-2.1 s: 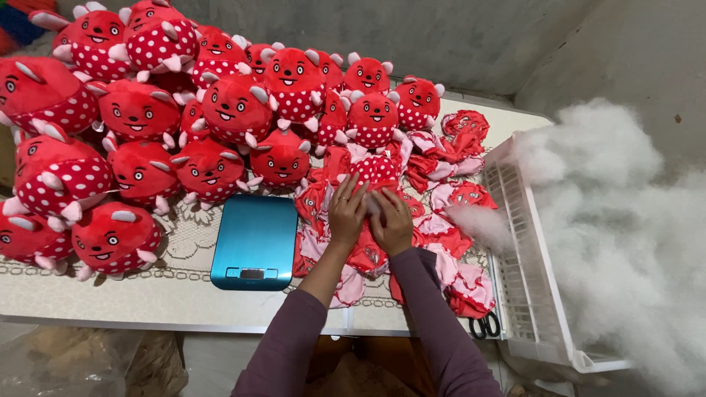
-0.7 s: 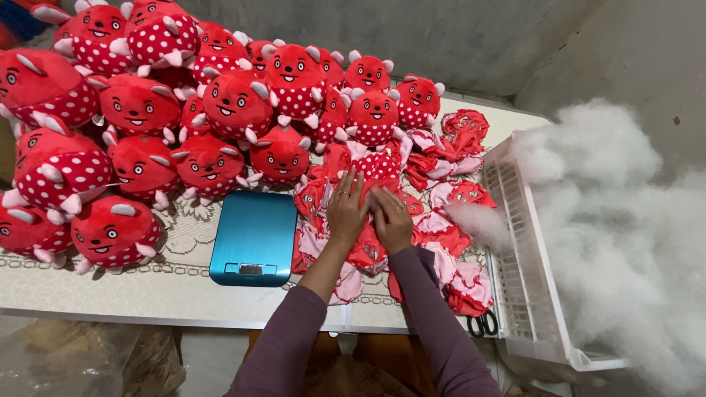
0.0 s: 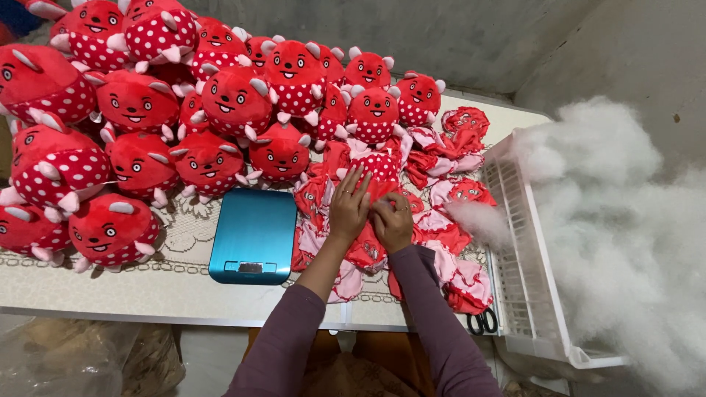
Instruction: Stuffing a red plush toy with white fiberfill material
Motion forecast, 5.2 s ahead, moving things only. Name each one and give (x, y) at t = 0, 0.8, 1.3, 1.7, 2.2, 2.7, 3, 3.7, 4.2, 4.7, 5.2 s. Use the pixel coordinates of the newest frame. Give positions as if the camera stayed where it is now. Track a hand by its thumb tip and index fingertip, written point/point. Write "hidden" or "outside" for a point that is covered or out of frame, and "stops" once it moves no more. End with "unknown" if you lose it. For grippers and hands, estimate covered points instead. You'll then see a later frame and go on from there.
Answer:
small white fiberfill tuft: (383, 206) (386, 190) (375, 188) (377, 191) (379, 195) hidden hidden hidden hidden hidden hidden
right hand: (375, 207)/(372, 205) (381, 188)/(394, 180) (376, 190)/(375, 184) (388, 172)/(382, 155) (381, 206)/(378, 186) (379, 168)/(378, 150) (385, 174)/(371, 148) (381, 168)/(376, 158) (377, 193)/(369, 166) (376, 175)/(364, 154) (389, 186)/(382, 169)

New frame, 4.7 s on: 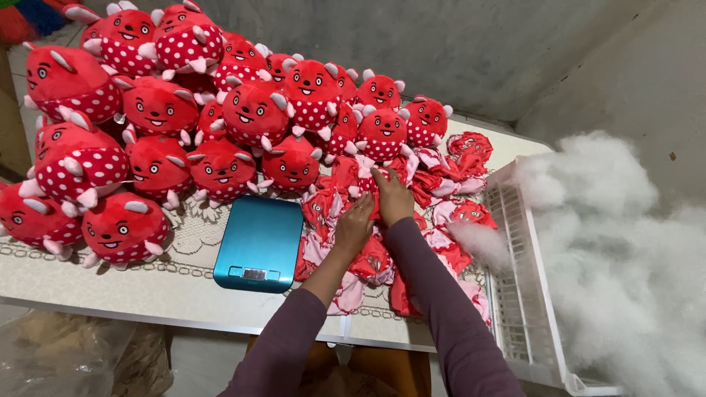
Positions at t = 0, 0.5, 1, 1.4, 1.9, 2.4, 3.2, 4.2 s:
right hand: (382, 190)/(372, 169) (394, 202)/(387, 185) (386, 194)/(382, 185) (391, 194)/(388, 193) (373, 218)/(372, 190) (384, 213)/(380, 186) (397, 214)/(388, 198) (375, 201)/(386, 169)

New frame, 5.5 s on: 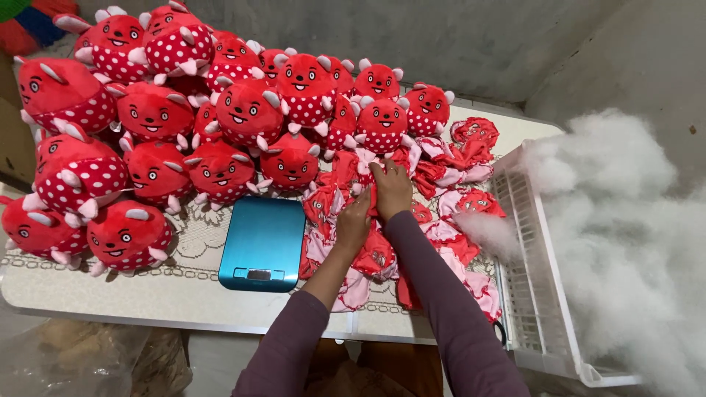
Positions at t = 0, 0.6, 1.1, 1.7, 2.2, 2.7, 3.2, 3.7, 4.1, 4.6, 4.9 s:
left hand: (364, 216)/(370, 189) (369, 217)/(378, 183) (368, 220)/(376, 189) (377, 212)/(385, 194) (367, 207)/(375, 184) (372, 208)/(377, 183) (372, 207)/(378, 186) (371, 203)/(367, 194) (368, 205)/(373, 180) (373, 208)/(373, 201) (364, 211)/(370, 197)
right hand: (375, 184)/(372, 164) (377, 213)/(381, 173) (385, 186)/(377, 171) (395, 199)/(377, 170) (381, 200)/(374, 176) (393, 205)/(385, 175) (387, 198)/(381, 173) (377, 216)/(384, 181) (388, 209)/(378, 193) (385, 213)/(379, 185) (387, 210)/(378, 192)

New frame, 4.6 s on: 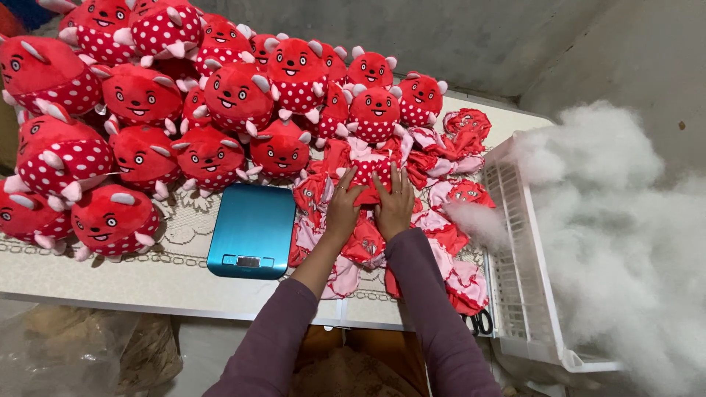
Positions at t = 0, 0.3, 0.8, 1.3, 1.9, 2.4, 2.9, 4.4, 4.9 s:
left hand: (367, 195)/(367, 188) (357, 198)/(364, 183) (358, 205)/(365, 171) (356, 208)/(366, 188) (367, 200)/(369, 181) (370, 196)/(371, 189) (364, 195)/(365, 187) (366, 202)/(375, 175) (362, 201)/(370, 178)
right hand: (379, 200)/(373, 172) (381, 197)/(372, 179) (382, 200)/(372, 188) (375, 197)/(368, 178) (377, 200)/(372, 174) (381, 201)/(373, 177) (380, 195)/(372, 184) (382, 195)/(375, 174) (382, 193)/(375, 176)

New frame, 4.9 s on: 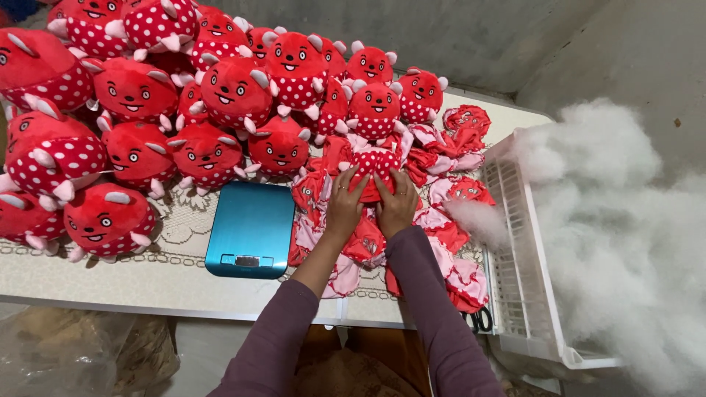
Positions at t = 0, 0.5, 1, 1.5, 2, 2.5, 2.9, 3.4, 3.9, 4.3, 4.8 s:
small white fiberfill tuft: hidden hidden hidden hidden hidden hidden hidden hidden hidden (430, 194) (429, 178)
left hand: (360, 200)/(369, 176) (361, 202)/(372, 179) (367, 193)/(373, 178) (415, 199)/(418, 183) (442, 210)/(451, 190) (437, 202)/(438, 196) (427, 198)/(429, 194) (434, 200)/(436, 196) (436, 202)/(436, 201) (432, 199)/(425, 187) (420, 200)/(430, 162)
right hand: (381, 192)/(374, 174) (385, 197)/(377, 182) (382, 197)/(375, 178) (459, 220)/(472, 182) (446, 222)/(452, 196) (445, 202)/(444, 180) (454, 206)/(452, 199) (453, 206)/(454, 198) (451, 197)/(453, 200) (457, 208)/(469, 200) (414, 192)/(421, 168)

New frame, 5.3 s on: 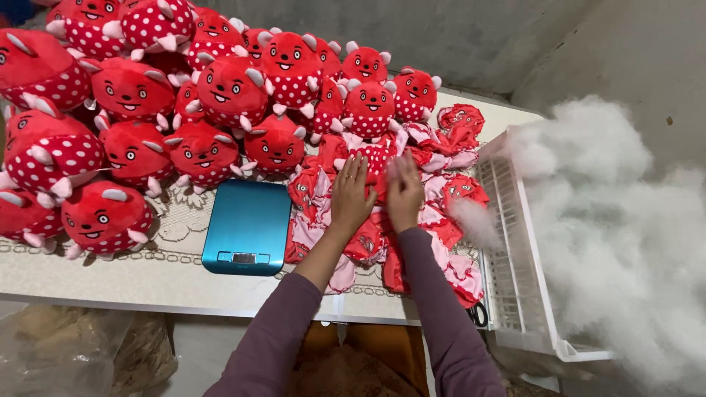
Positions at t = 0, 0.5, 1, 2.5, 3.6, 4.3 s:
partly stuffed red polka-dot plush toy: (372, 165) (372, 171) (363, 171) (368, 172) (365, 174) (359, 173)
small white fiberfill tuft: (395, 172) (366, 195) hidden hidden hidden hidden
left hand: (370, 188)/(367, 157) (356, 188)/(355, 163) (366, 188)/(366, 169) (354, 200)/(363, 164) (363, 192)/(362, 163) (365, 198)/(361, 179)
right hand: (390, 169)/(392, 156) (373, 197)/(370, 185) (375, 169)/(375, 158) (375, 186)/(377, 144) (373, 182)/(362, 150) (370, 176)/(356, 145)

